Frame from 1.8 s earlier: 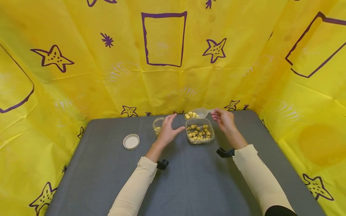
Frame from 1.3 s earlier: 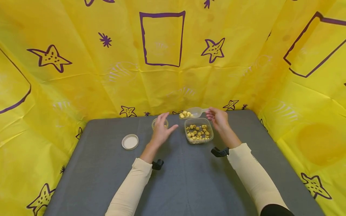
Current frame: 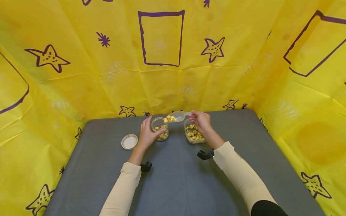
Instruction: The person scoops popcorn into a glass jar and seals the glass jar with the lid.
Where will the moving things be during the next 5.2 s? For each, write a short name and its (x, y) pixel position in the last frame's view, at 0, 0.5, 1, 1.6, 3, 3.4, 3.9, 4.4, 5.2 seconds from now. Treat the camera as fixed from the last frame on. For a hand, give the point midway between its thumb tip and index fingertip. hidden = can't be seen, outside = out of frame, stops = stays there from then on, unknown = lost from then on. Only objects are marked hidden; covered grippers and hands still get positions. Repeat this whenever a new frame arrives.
clear plastic scoop: (178, 116) (177, 117) (173, 115) (167, 116) (169, 117) (170, 117) (173, 116) (178, 116) (186, 116)
right hand: (190, 111) (188, 110) (182, 106) (170, 106) (175, 107) (177, 107) (182, 106) (188, 105) (198, 106)

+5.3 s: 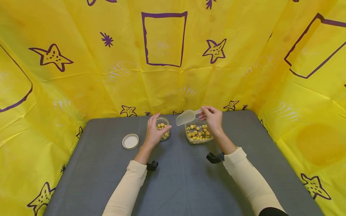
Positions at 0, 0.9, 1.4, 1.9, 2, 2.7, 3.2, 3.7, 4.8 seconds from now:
clear plastic scoop: (188, 116) (195, 117) (198, 119) (202, 121) (202, 122) (206, 126) (209, 128) (207, 131) (203, 132)
left hand: (164, 120) (170, 121) (174, 123) (179, 126) (180, 127) (184, 133) (185, 135) (187, 134) (188, 134)
right hand: (200, 107) (208, 109) (211, 110) (215, 113) (216, 114) (218, 118) (220, 120) (217, 123) (214, 126)

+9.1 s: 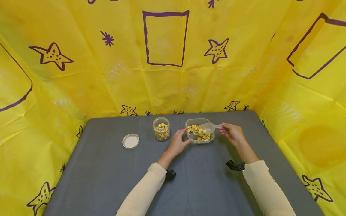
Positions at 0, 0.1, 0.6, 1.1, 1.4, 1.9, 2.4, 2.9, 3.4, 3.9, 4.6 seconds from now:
clear plastic scoop: (208, 128) (208, 128) (208, 126) (206, 123) (205, 122) (202, 119) (197, 117) (191, 116) (184, 115) (180, 115) (176, 115)
left hand: (188, 134) (188, 134) (188, 133) (187, 131) (187, 130) (185, 127) (180, 124) (172, 122) (165, 122) (160, 123) (157, 126)
right hand: (221, 124) (221, 124) (220, 122) (219, 119) (218, 117) (214, 114) (210, 112) (205, 110) (197, 109) (192, 109) (186, 107)

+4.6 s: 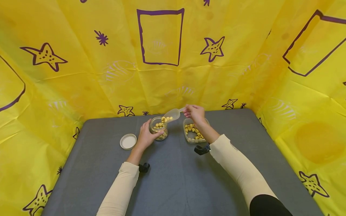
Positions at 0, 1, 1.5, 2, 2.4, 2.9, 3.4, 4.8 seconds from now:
clear plastic scoop: (174, 115) (168, 114) (165, 116) (162, 117) (161, 118) (165, 116) (168, 117) (186, 118)
right hand: (183, 106) (171, 103) (167, 105) (161, 108) (158, 111) (167, 105) (174, 106) (198, 108)

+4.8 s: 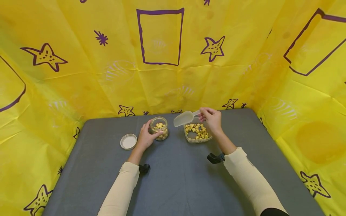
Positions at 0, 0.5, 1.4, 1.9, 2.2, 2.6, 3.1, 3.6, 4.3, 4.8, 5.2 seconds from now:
clear plastic scoop: (186, 118) (194, 120) (197, 126) (200, 129) (200, 131) (200, 133) (200, 133) (202, 133) stops
right hand: (198, 109) (206, 113) (212, 120) (213, 124) (213, 125) (212, 128) (215, 129) (218, 128) (215, 123) (206, 122) (197, 122)

